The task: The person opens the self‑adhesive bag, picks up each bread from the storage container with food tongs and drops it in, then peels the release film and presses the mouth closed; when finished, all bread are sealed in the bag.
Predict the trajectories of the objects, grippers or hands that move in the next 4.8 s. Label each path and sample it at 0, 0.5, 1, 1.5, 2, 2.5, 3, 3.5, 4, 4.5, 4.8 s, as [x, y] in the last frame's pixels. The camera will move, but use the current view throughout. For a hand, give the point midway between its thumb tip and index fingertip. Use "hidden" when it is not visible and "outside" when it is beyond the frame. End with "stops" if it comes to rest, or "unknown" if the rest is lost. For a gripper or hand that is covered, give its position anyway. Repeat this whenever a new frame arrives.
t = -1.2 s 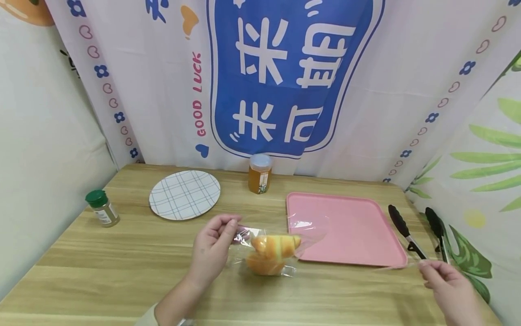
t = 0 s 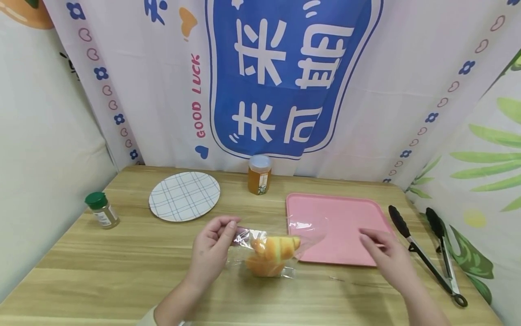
left hand: [232, 223] [227, 221] [230, 219] [231, 221] [231, 220] [232, 224] [226, 225] [225, 230] [232, 231] [232, 227] [244, 227]
right hand: [352, 232] [299, 224] [305, 234] [304, 227] [305, 225] [306, 230] [311, 235] [314, 237] [314, 237] [310, 234] [309, 238]

